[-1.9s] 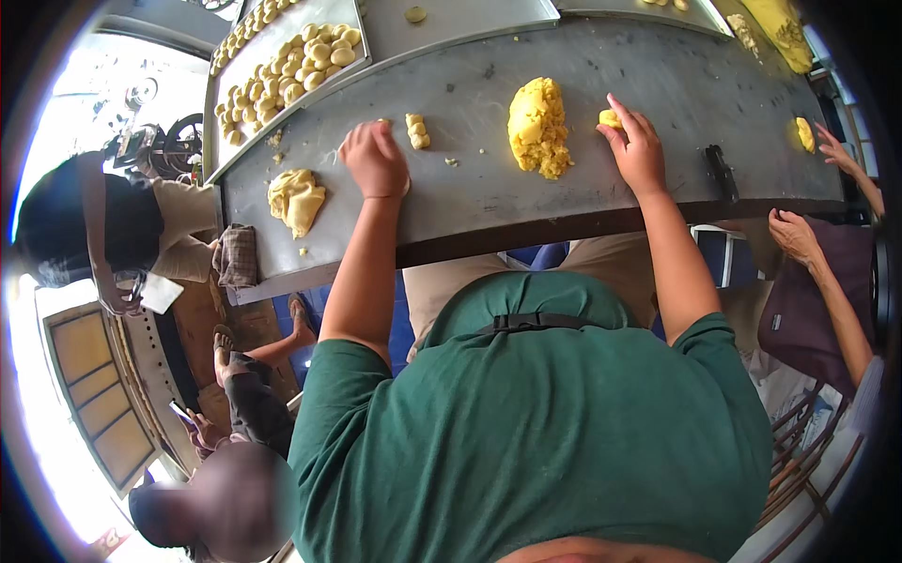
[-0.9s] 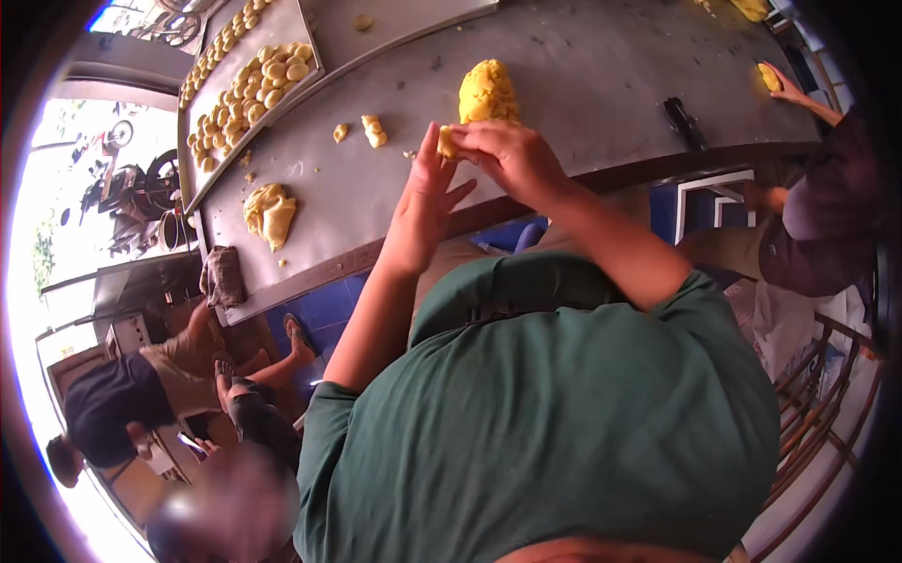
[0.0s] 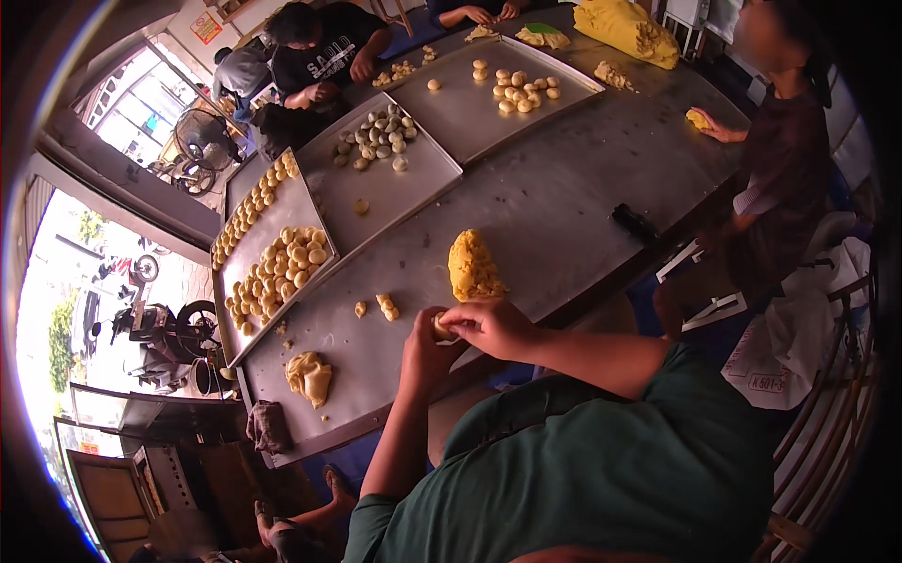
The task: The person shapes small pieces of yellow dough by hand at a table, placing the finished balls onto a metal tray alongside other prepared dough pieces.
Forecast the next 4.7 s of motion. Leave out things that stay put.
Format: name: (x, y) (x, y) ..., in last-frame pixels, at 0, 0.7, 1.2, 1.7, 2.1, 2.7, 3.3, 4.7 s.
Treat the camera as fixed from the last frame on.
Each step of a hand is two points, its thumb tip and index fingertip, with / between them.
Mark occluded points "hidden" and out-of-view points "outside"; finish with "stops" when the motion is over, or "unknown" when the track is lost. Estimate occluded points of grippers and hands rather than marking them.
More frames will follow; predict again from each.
small pale dough piece: (443, 328) (436, 323) (431, 320) (440, 320) (447, 320) (426, 303) (400, 282) hidden
left hand: (467, 338)/(448, 321) (467, 334)/(449, 322) (442, 307)/(413, 277) (415, 300)/(397, 267) (419, 302)/(388, 283) (449, 332)/(438, 311) (391, 339)/(387, 321) (332, 315)/(330, 311)
right hand: (455, 338)/(447, 329) (451, 333)/(443, 291) (446, 307)/(434, 317) (442, 313)/(436, 307) (450, 326)/(448, 320) (498, 273)/(497, 266) stops

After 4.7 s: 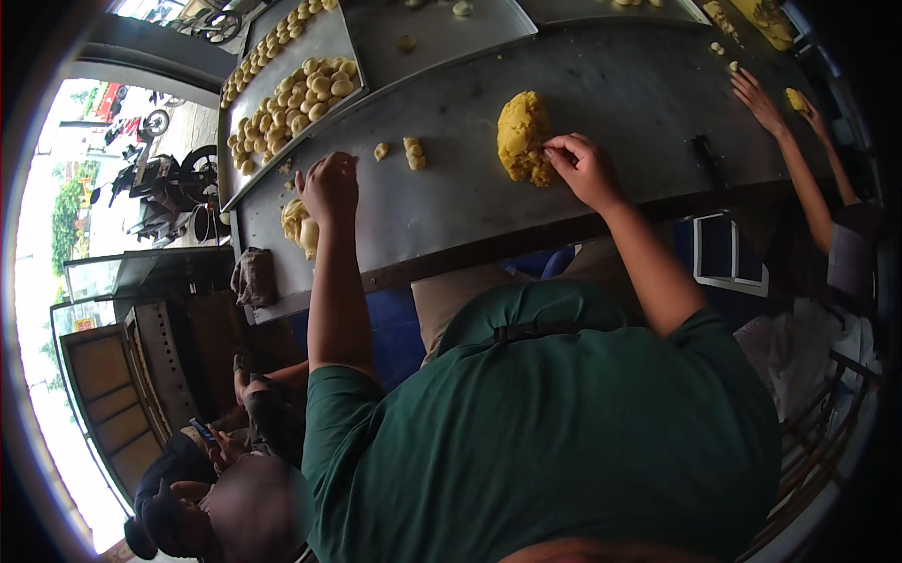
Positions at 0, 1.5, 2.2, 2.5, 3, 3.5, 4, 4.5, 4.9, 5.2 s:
small pale dough piece: (381, 151) hidden hidden hidden hidden (437, 198) hidden hidden hidden (443, 205)
small yellow filling ball: hidden hidden hidden hidden (587, 150) (578, 130) (581, 133) (584, 126) stops
left hand: (350, 154)/(349, 149) (449, 189)/(445, 178) (454, 192)/(450, 178) (450, 192)/(443, 178) (441, 195)/(435, 185) (430, 201)/(427, 197) (461, 135)/(453, 138) (454, 155)/(446, 156) (441, 188)/(438, 179) (445, 195)/(442, 190)
right hand: (551, 151)/(552, 147) (575, 166)/(572, 150) (578, 160)/(577, 143) (573, 154)/(562, 131) (580, 153)/(586, 126) (571, 138)/(580, 114) (579, 141)/(579, 114) (578, 138)/(580, 117) (590, 134)/(588, 112) (593, 136)/(590, 112)

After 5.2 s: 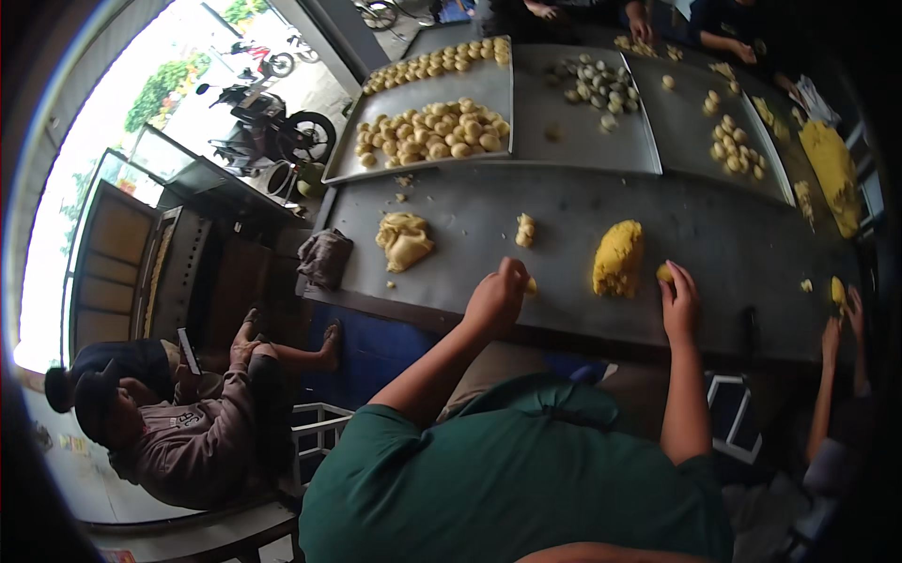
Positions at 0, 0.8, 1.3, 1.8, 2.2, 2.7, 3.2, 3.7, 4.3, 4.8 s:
small pale dough piece: (530, 286) (578, 305) (590, 282) (587, 296) hidden hidden hidden hidden (642, 279) hidden
left hand: (532, 277)/(530, 272) (588, 333)/(585, 302) (604, 315)/(600, 289) (605, 327)/(593, 294) (592, 316)/(588, 288) (597, 308)/(590, 299) (596, 276)/(592, 233) (592, 262)/(579, 232) (563, 273)/(562, 228) (546, 273)/(547, 253)
right hand: (666, 279)/(672, 257) (587, 321)/(586, 306) (596, 305)/(596, 294) (600, 310)/(597, 298) (593, 310)/(587, 296) (612, 285)/(616, 257) (600, 290)/(594, 284) (592, 296)/(597, 284) (625, 281)/(639, 261) (648, 274)/(656, 266)

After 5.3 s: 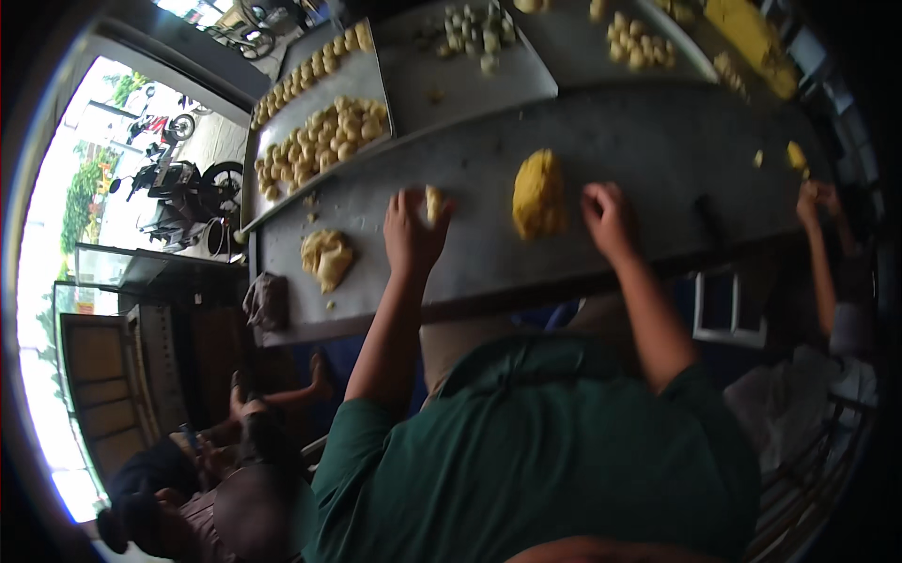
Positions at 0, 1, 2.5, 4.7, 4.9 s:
left hand: (447, 207)/(423, 197) (426, 220)/(428, 218) (459, 241)/(454, 224) (415, 222)/(407, 214) (412, 242)/(405, 234)
right hand: (585, 201)/(587, 192) (558, 240)/(556, 231) (568, 204)/(560, 186) (583, 232)/(579, 210) (608, 246)/(610, 223)

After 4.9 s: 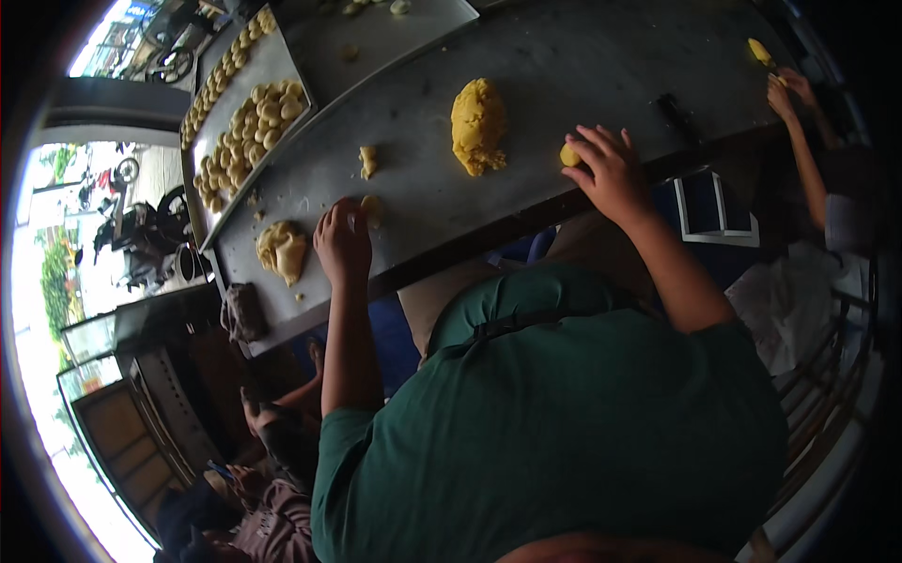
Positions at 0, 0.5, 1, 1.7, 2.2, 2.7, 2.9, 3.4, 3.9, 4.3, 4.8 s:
small pale dough piece: (371, 210) (466, 171) (454, 175) hidden hidden hidden hidden hidden (439, 154) (440, 168) (434, 204)
small yellow filling ball: (571, 155) (472, 170) hidden hidden hidden hidden hidden hidden hidden hidden hidden
left hand: (363, 207)/(354, 201) (448, 183)/(454, 154) (477, 185)/(461, 167) (487, 215)/(463, 190) (479, 206)/(463, 186) (497, 200)/(467, 185) (504, 222)/(475, 202) (431, 154)/(406, 107) (418, 141)/(386, 105) (416, 134)/(405, 124) (435, 162)/(430, 141)
right hand: (573, 162)/(569, 138) (482, 186)/(478, 168) (467, 193)/(456, 179) (473, 212)/(460, 203) (472, 200)/(461, 191) (471, 194)/(458, 156) (468, 195)/(453, 144) (460, 159)/(442, 161) (451, 167)/(449, 155) (453, 184)/(453, 156) (510, 118)/(512, 100)

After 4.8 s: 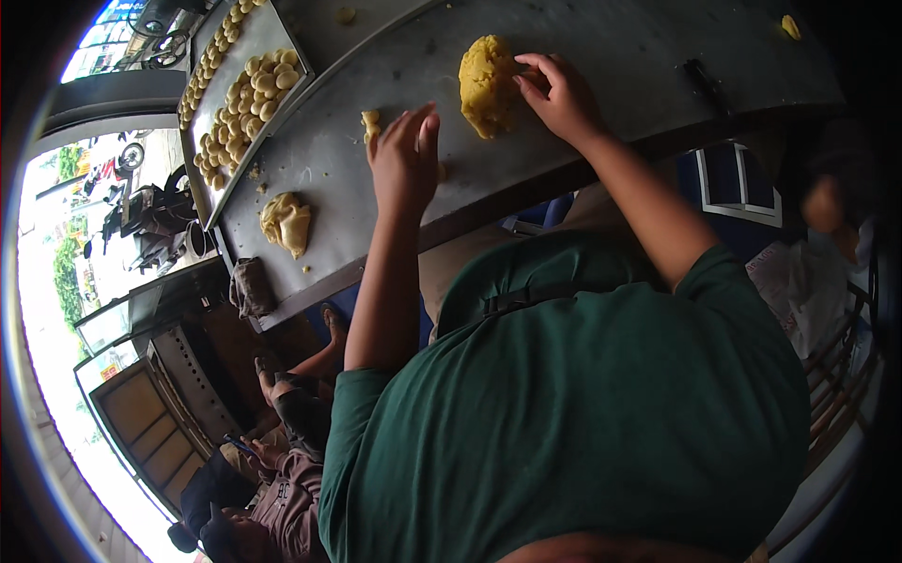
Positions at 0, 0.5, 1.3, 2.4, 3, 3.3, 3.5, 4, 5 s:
small pale dough piece: (440, 172) (422, 180) hidden hidden hidden hidden hidden hidden hidden
left hand: (439, 127)/(432, 105) (423, 175)/(422, 150) (371, 131)/(363, 132) (418, 169)/(404, 162) (412, 156)/(404, 149) (408, 158)/(401, 151) (409, 159)/(400, 151) (409, 158)/(399, 148) (416, 156)/(410, 144)
right hand: (519, 78)/(520, 60) (518, 83)/(515, 67) (516, 89)/(516, 76) (531, 115)/(528, 101) (519, 94)/(514, 79) (543, 100)/(535, 79) (536, 99)/(527, 85) (547, 108)/(540, 91) (558, 99)/(545, 77)

